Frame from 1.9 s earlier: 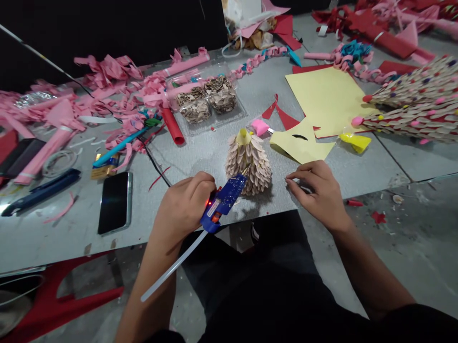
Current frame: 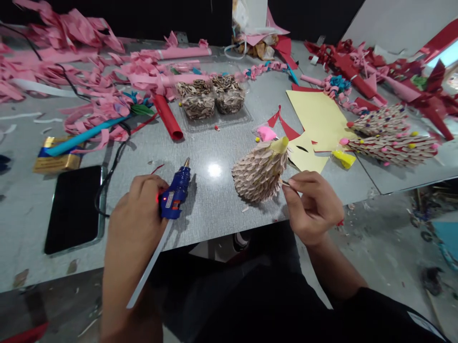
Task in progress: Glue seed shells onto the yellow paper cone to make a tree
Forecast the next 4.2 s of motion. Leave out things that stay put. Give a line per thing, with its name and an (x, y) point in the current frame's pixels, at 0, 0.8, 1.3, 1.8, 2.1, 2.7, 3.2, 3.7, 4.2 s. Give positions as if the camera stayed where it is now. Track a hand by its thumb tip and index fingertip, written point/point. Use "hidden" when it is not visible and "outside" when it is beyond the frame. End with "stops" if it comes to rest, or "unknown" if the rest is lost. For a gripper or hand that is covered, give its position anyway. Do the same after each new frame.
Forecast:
single seed shell: (285, 183) (292, 196) (290, 200) (288, 197) (293, 197) (279, 184) (278, 180) hidden hidden
left hand: (168, 198)/(168, 192) (168, 198)/(163, 187) (170, 194)/(162, 184) stops
right hand: (284, 187)/(285, 189) (299, 189)/(294, 190) (294, 206)/(293, 199) (291, 201)/(287, 203) (294, 200)/(302, 199) (279, 184)/(284, 194) (277, 179)/(286, 194) (276, 173)/(284, 189) (280, 174)/(290, 194)

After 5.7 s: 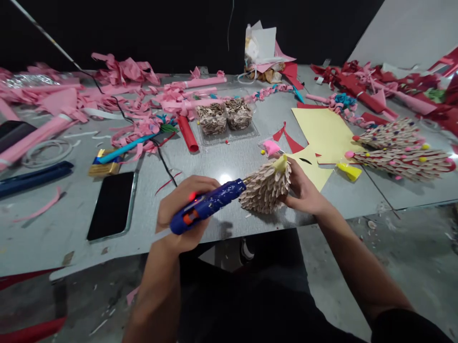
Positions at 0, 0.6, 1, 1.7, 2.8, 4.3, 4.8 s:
blue hot glue gun: (208, 205) (233, 196) (227, 199) (236, 199) (233, 193) (208, 177) (208, 177)
yellow paper cone covered in seed shells: (267, 186) (268, 188) (267, 188) (268, 189) (269, 190) (276, 187) (277, 186)
left hand: (217, 204)/(219, 196) (238, 202)/(239, 193) (235, 202)/(235, 196) (240, 204)/(241, 196) (240, 196)/(237, 194) (272, 188)/(283, 183) (270, 187)/(279, 180)
right hand: (276, 202)/(273, 157) (280, 204)/(273, 159) (280, 204)/(274, 159) (281, 205)/(274, 161) (278, 206)/(273, 161) (281, 207)/(276, 165) (284, 209)/(276, 165)

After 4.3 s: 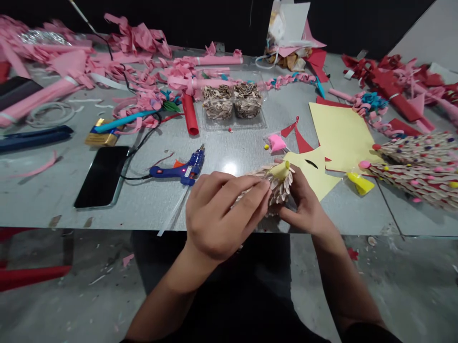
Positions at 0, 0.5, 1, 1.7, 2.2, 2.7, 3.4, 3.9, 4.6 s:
left hand: (263, 190)/(274, 187) (261, 188)/(271, 183) (261, 187)/(271, 185) (264, 187)/(260, 197) (261, 191)/(245, 215) (270, 188)/(244, 214) (265, 175)/(235, 182) (271, 180)/(233, 170) (273, 190)/(229, 168)

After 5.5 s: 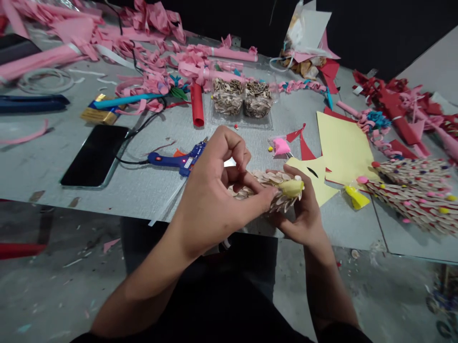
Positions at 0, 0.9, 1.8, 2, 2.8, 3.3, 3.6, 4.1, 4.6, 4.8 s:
small bag of pink clay: (281, 147) (281, 147) (281, 147) (281, 147) (301, 134) outside outside (332, 325) (278, 301) (271, 291)
left hand: (280, 189)/(240, 167) (202, 270)/(189, 292) (189, 235)/(187, 229) (173, 228)/(162, 255) (149, 259)/(150, 283) outside outside outside/(290, 295) outside/(259, 292) (267, 320)/(254, 279)
right hand: (270, 218)/(285, 168) (259, 193)/(288, 162) (288, 222)/(316, 204) (320, 221)/(332, 214) (297, 147)/(299, 143) (335, 289)/(345, 288) (333, 322)/(338, 320) (307, 287)/(302, 278) (271, 276)/(263, 262) (268, 274)/(261, 259)

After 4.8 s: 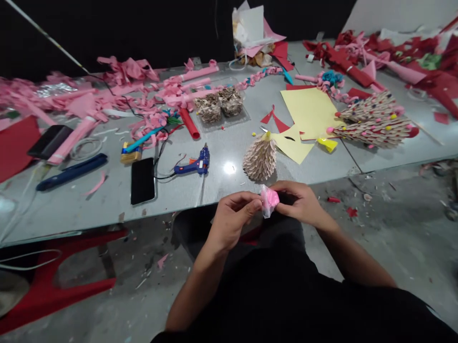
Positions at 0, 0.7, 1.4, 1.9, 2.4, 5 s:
small bag of pink clay: (270, 199) (283, 193) (275, 190) (263, 199) (265, 197) (315, 165)
left hand: (266, 201)/(263, 203) (265, 194)/(264, 198) (268, 201)/(269, 190) (258, 205)/(258, 203) (259, 207)/(261, 198) (302, 254)/(296, 209)
right hand: (272, 203)/(265, 195) (288, 197)/(283, 190) (278, 195)/(272, 191) (267, 200)/(263, 199) (268, 201)/(263, 200) (269, 204)/(244, 193)

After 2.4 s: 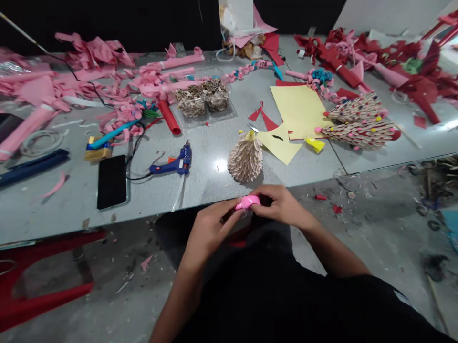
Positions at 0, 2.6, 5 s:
small bag of pink clay: (248, 202) (301, 167) (301, 167)
left hand: (242, 213)/(244, 203) (284, 262)/(279, 216) (295, 272)/(295, 218)
right hand: (252, 207)/(246, 205) (250, 211)/(225, 198) (259, 181)/(224, 182)

